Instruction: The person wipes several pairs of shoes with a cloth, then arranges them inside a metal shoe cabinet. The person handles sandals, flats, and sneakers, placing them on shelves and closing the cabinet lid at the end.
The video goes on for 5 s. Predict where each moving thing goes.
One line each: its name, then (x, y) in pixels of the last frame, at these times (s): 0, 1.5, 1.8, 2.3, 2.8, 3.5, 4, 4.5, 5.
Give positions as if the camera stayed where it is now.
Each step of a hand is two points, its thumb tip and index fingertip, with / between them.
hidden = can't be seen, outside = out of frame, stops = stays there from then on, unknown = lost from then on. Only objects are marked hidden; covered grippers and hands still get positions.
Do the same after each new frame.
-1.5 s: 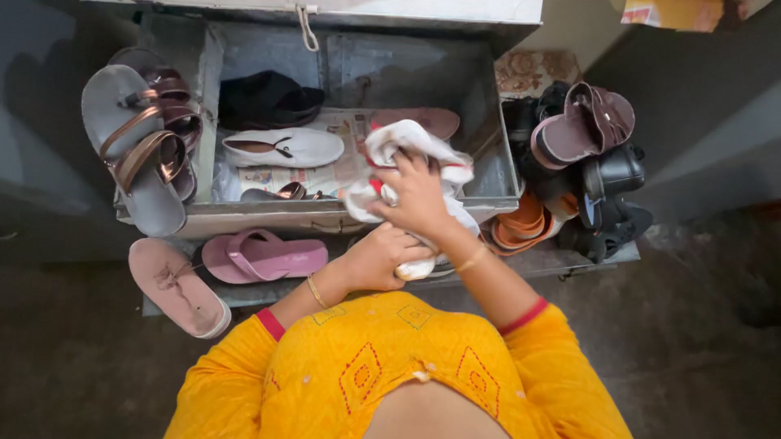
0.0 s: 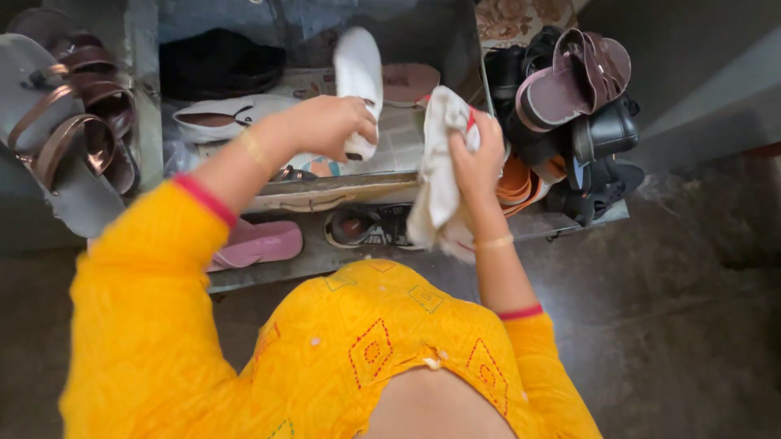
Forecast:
white and red cloth: (442, 165) (431, 167) (442, 144) (405, 137) (347, 131) (394, 134) (390, 177) (461, 175) (459, 167)
white slip-on shoe: (358, 85) (402, 135) stops
white slip-on shoe: (234, 117) (244, 101) (320, 101) (338, 135) (347, 152) (343, 142) (354, 145) (387, 120) (400, 103)
left hand: (340, 161)/(369, 146) (254, 108)/(252, 94) (346, 142)/(328, 123) (372, 181)/(351, 174) (363, 185)/(357, 185) (380, 181)/(359, 180) (356, 183)/(352, 184) (396, 132)/(379, 113) (324, 128)/(325, 120)
right hand: (455, 134)/(467, 116) (442, 135)/(453, 126) (466, 108)/(473, 97) (414, 120)/(409, 103) (349, 138)/(342, 116) (400, 123)/(393, 102) (377, 203)/(375, 176) (457, 153)/(469, 137) (460, 150)/(472, 139)

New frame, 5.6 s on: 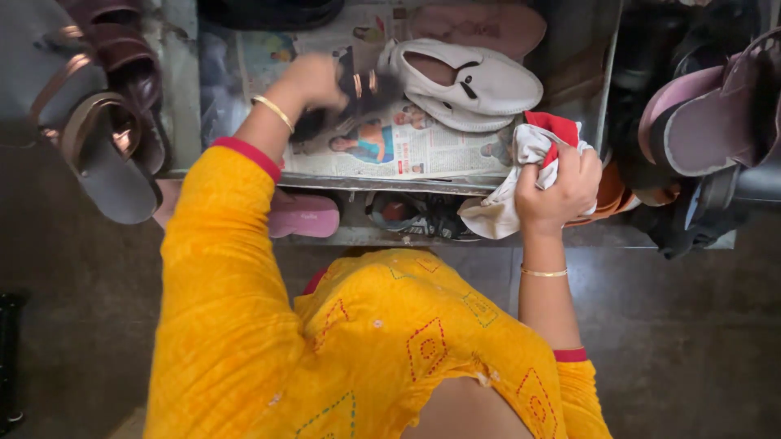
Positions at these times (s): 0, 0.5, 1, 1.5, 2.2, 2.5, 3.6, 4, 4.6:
white and red cloth: (527, 171) (495, 142) (446, 174) (450, 83) (447, 191) (453, 198) (462, 122) (457, 119) (503, 132)
grey sandal with copper straps: (354, 91) (429, 113) (396, 102) (425, 54) (442, 63) (466, 51) (490, 47) stops
black slide sandal: (262, 7) (262, 7) (262, 7) (262, 7) (262, 7) (262, 7) outside outside (498, 29)
black slide sandal: (281, 19) (281, 19) (281, 19) (281, 19) (281, 19) (281, 19) (318, 2) (276, 5) (331, 58)
left hand: (337, 105)/(330, 89) (434, 73)/(419, 34) (395, 54)/(382, 39) (404, 37)/(405, 17) (430, 41)/(425, 23) (452, 10)/(439, 2) (314, 8)/outside outside (491, 23)/(475, 12)
right hand: (538, 164)/(555, 147) (504, 135)/(525, 110) (453, 196)/(456, 162) (417, 168)/(420, 120) (447, 194)/(470, 147) (460, 216)/(468, 188) (461, 133)/(474, 108) (454, 133)/(470, 108) (523, 117)/(556, 95)

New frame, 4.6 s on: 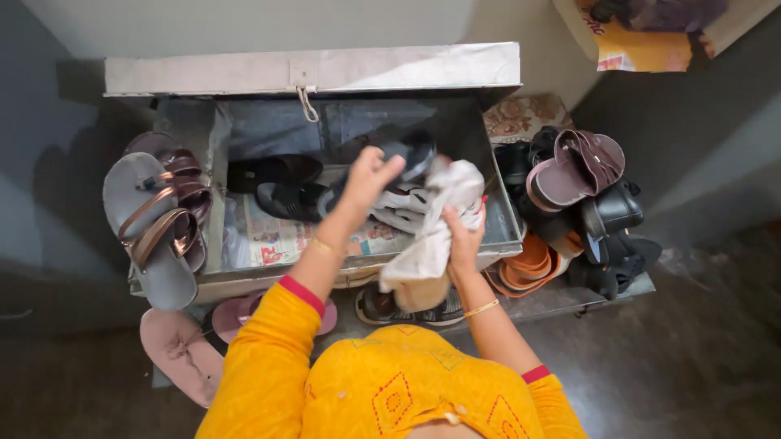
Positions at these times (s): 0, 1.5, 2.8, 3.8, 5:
white and red cloth: (437, 226) (406, 247) (403, 227) (416, 245) (380, 213)
black slide sandal: (400, 161) (394, 151) (424, 172) stops
black slide sandal: (297, 201) (297, 201) (297, 201) (326, 200) (398, 230)
left hand: (401, 162)/(391, 159) (371, 234)/(380, 191) (399, 184)/(393, 183) (346, 208)/(333, 179) (375, 264)/(358, 223)
right hand: (445, 212)/(463, 193) (412, 258)/(410, 232) (407, 239)/(406, 222) (428, 220)/(431, 204) (369, 249)/(365, 228)

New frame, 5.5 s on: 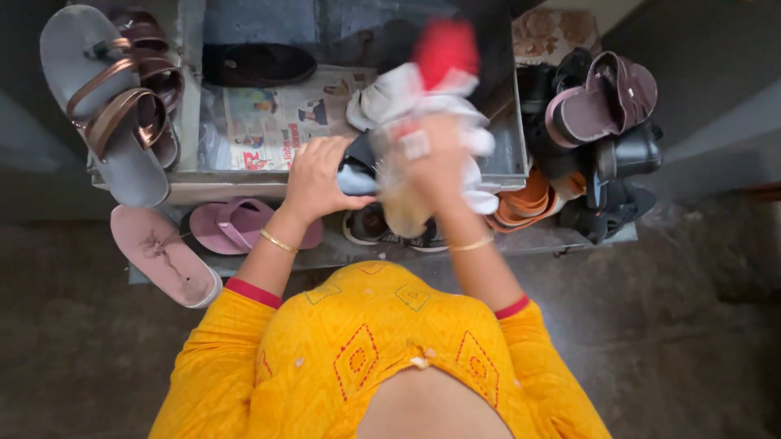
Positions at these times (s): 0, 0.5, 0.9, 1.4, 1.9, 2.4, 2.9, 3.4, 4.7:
white and red cloth: (430, 110) (424, 134) (458, 166) (416, 152) (402, 157) (394, 147) (435, 81) (459, 47) (433, 113)
black slide sandal: (366, 168) (385, 158) (409, 59) (446, 76) stops
dark perforated flat shoe: (254, 63) (254, 63) (254, 63) (254, 63) (230, 56) (328, 50) (358, 72) (426, 112) (398, 198)
left hand: (370, 198)/(351, 141) (367, 199)/(349, 142) (387, 107)/(351, 55) (384, 81)/(359, 64) (280, 95)/(264, 71) (370, 71)/(361, 67) (406, 111)/(412, 87) (401, 145)/(405, 108) (366, 141)/(418, 144)
right hand: (399, 147)/(410, 133) (427, 156)/(436, 133) (480, 149)/(491, 134) (422, 144)/(432, 131) (414, 145)/(424, 132) (409, 132)/(417, 118) (420, 82)/(460, 66) (424, 85)/(441, 60) (409, 163)/(419, 130)

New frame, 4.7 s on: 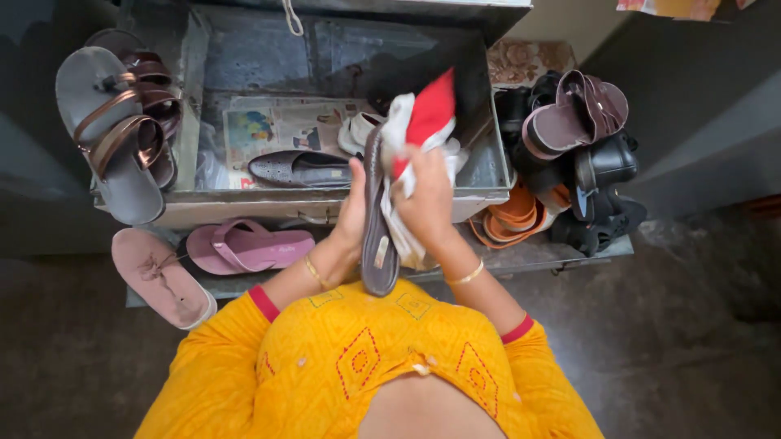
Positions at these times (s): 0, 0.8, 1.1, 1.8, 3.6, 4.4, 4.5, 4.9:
white and red cloth: (419, 134) (459, 181) (441, 180) (438, 185) (491, 96) (533, 62) stops
dark perforated flat shoe: (378, 210) (408, 163) (408, 163) (408, 163) (408, 163) (464, 179) (465, 176) (460, 110)
dark perforated flat shoe: (303, 168) (303, 168) (295, 163) (316, 191) (384, 92) (361, 149) (358, 154) (340, 150)
left hand: (356, 163)/(407, 164) (381, 117)/(365, 121) (273, 187)/(269, 172) (308, 200)/(305, 195) (324, 157)/(317, 139) (320, 168)/(324, 159) (318, 168)/(323, 160) (308, 159)/(311, 156)
right hand: (398, 183)/(405, 150) (466, 178)/(476, 154) (444, 176)/(450, 161) (444, 176)/(451, 162) (489, 80)/(494, 56) (484, 174)/(486, 139) (483, 167)/(488, 141) (508, 109)/(520, 94)

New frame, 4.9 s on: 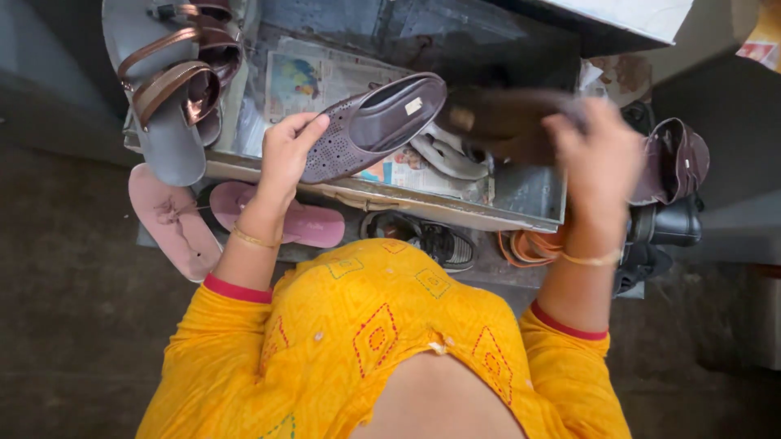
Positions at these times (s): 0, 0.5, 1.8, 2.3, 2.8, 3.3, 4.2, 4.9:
grey sandal with copper straps: hidden hidden hidden hidden hidden hidden (477, 50) (321, 131)
grey sandal with copper straps: (155, 80) (155, 80) (155, 80) (155, 80) (155, 80) (155, 80) (155, 80) (164, 45)
dark perforated flat shoe: (519, 124) (570, 104) (430, 164) (378, 64) (316, 24) (327, 32) stops
dark perforated flat shoe: (366, 127) (364, 139) (351, 170) (328, 44) (285, 16) (293, 22) stops
left hand: (323, 121)/(327, 118) (325, 127)/(323, 130) (326, 111)/(340, 134) (344, 107)/(302, 71) (344, 125)/(307, 98) (350, 127)/(322, 102) (347, 115)/(320, 99) (206, 82)/(98, 38)
right hand: (554, 128)/(572, 116) (621, 134)/(636, 127) (464, 142)/(471, 133) (429, 63)/(433, 59) (342, 21)/(347, 20) (338, 84)/(342, 73) (474, 54)/(489, 48) (339, 127)/(358, 95)

